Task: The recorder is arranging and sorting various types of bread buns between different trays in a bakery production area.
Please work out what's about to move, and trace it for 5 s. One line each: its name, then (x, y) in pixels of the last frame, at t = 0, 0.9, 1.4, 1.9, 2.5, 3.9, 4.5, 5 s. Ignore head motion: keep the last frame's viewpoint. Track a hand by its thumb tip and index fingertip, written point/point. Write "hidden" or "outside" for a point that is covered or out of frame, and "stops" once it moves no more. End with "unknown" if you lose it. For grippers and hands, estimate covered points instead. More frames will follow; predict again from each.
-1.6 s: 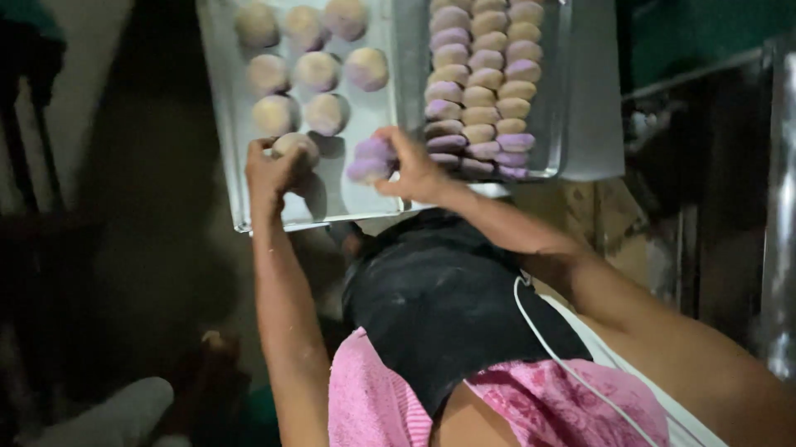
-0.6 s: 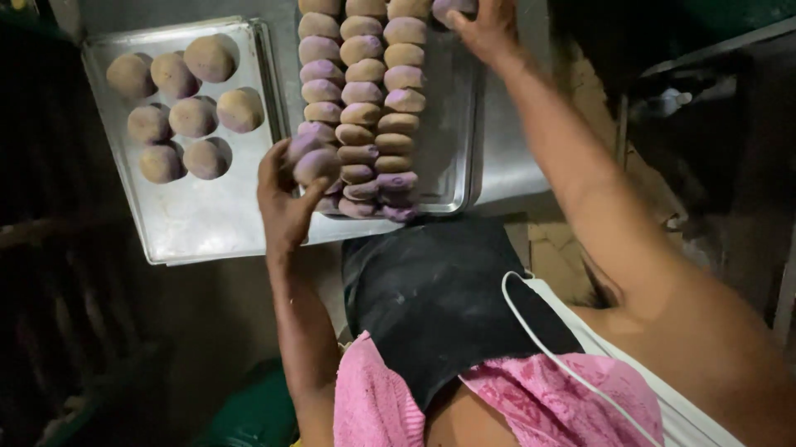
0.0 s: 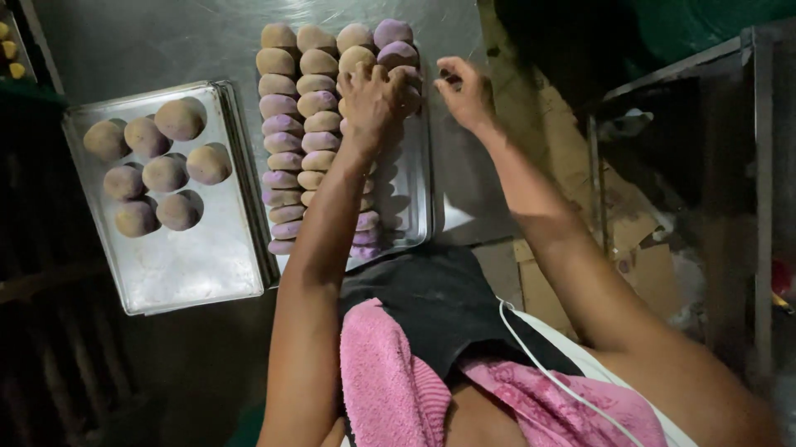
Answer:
pair of tan-purple buns: (157, 215) (157, 215) (157, 215) (136, 218) (140, 233) (384, 173) (393, 151) (380, 197)
pair of tan-purple buns: (209, 164) (209, 164) (211, 157) (195, 148) (199, 121) (399, 121) stops
left hand: (407, 97)/(406, 73) (270, 252)/(244, 245) (180, 251)/(148, 249) (136, 219)/(117, 221) (139, 241)/(128, 233) (391, 190)/(386, 155) (396, 165)/(394, 154) (276, 241)/(272, 244)
right hand: (435, 78)/(439, 60) (340, 104)/(339, 86) (211, 157)/(200, 130) (196, 158)/(187, 134) (194, 128)/(188, 98) (426, 144)/(435, 108) (430, 154)/(437, 119) (301, 200)/(290, 173)

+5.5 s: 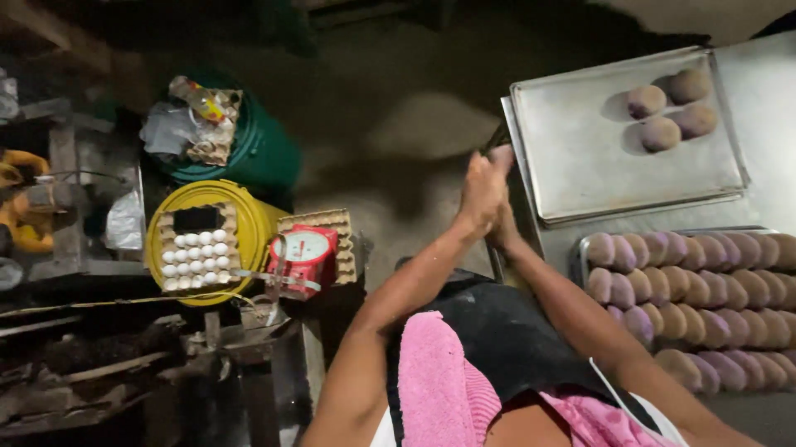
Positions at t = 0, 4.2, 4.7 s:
left hand: (500, 166)/(494, 164) outside (268, 442)/outside
right hand: (499, 191)/(496, 175) (433, 194)/(422, 161) (455, 195)/(450, 161)

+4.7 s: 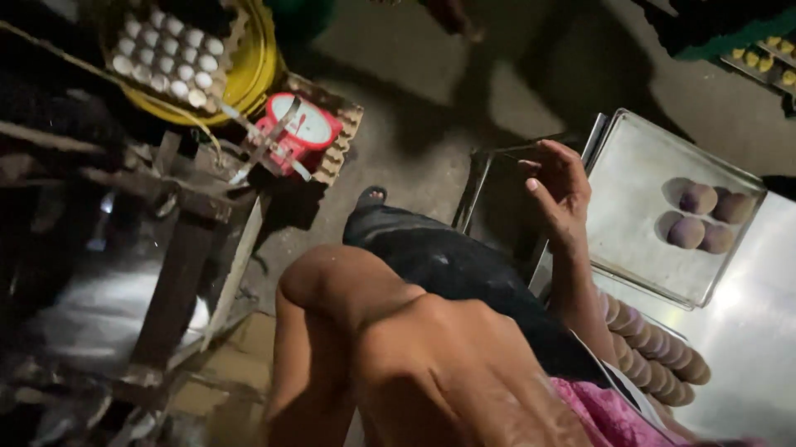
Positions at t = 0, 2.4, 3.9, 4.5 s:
left hand: outside (569, 329)/(518, 418) (548, 318)/(540, 300) (455, 192)/(473, 167)
right hand: (528, 179)/(547, 143) (525, 206)/(541, 171) (526, 216)/(538, 183) (537, 215)/(560, 192)

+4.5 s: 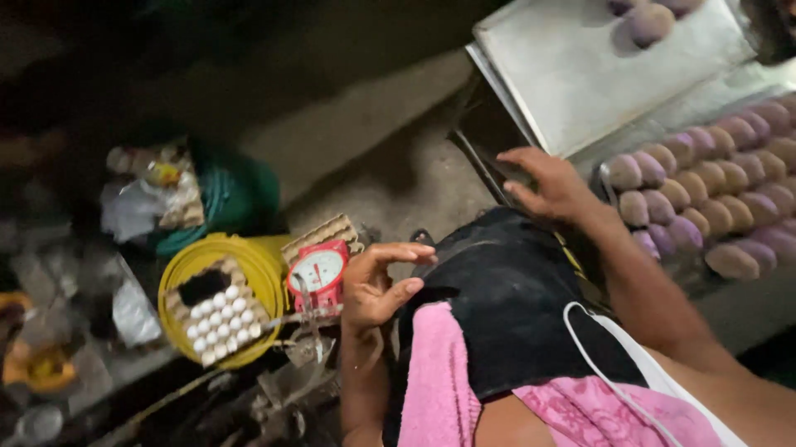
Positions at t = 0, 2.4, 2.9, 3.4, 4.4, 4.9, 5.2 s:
pair of tan-purple buns: hidden hidden hidden (773, 331) (734, 269) (733, 262) (733, 262)
pair of tan-purple buns: (643, 16) (643, 16) (643, 16) (643, 16) (643, 16) (618, 10) (634, 13)
left hand: (419, 283)/(411, 257) (386, 155)/(380, 144) (429, 104)/(434, 93) (519, 143)/(528, 135) (649, 119)/(647, 112) outside (635, 2)/outside

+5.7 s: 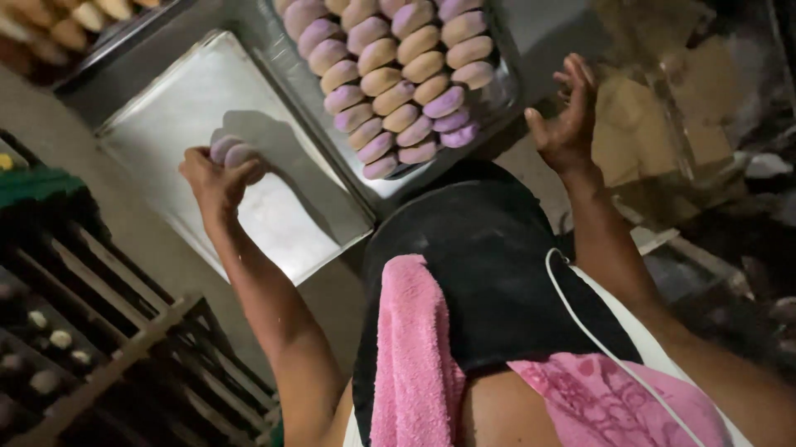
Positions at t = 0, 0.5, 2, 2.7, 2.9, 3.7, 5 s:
pair of tan-purple buns: (233, 153) (486, 81) (500, 145) stops
left hand: (256, 159)/(213, 151) (494, 96)/(482, 59) (380, 279)/(348, 283) (351, 437)/(330, 446) outside outside/(171, 444) outside
right hand: (531, 106)/(569, 61) (564, 94)/(601, 51) (453, 151)/(443, 114) (322, 402)/(289, 412) (294, 424)/(264, 435) outside outside

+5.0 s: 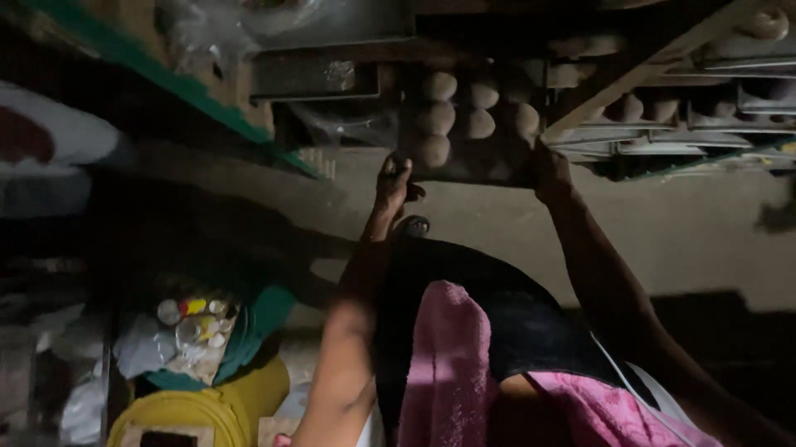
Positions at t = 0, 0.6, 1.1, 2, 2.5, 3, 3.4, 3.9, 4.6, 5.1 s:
metal baking tray of round buns: (475, 106) (478, 178) (506, 248) outside outside outside stops
left hand: (404, 155)/(403, 151) (415, 276)/(407, 261) (410, 344)/(410, 320) outside outside outside outside outside outside outside
right hand: (538, 134)/(530, 137) (544, 245)/(542, 230) (564, 348)/(558, 338) outside outside outside outside outside outside outside

